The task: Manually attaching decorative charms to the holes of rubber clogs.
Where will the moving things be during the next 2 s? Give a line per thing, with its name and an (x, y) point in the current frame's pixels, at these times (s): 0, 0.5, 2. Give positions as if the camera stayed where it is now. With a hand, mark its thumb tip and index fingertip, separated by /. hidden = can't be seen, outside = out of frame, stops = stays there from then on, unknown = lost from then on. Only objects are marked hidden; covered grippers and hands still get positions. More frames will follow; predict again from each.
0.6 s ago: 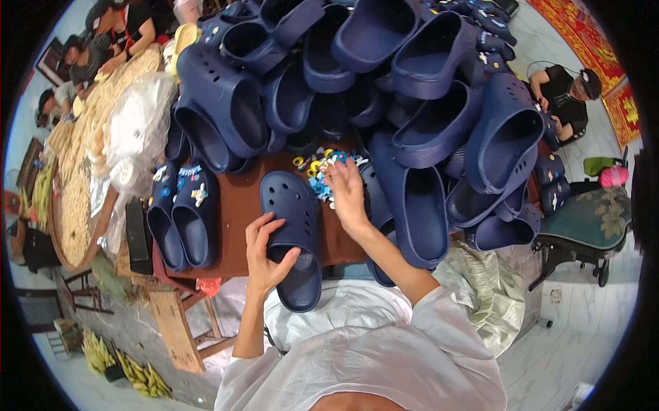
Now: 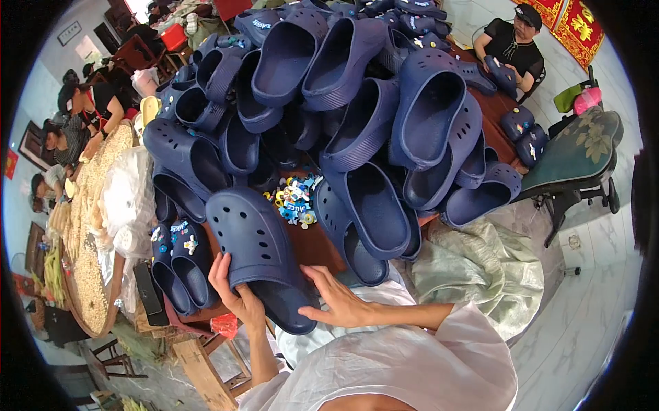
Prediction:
navy blue rubber clog: (259, 257) (372, 173) (244, 242)
left hand: (237, 275)/(229, 254) (287, 186)/(281, 145) (281, 317)/(271, 308)
right hand: (303, 311)/(305, 264) (394, 277)/(414, 226) (427, 128)/(433, 100)

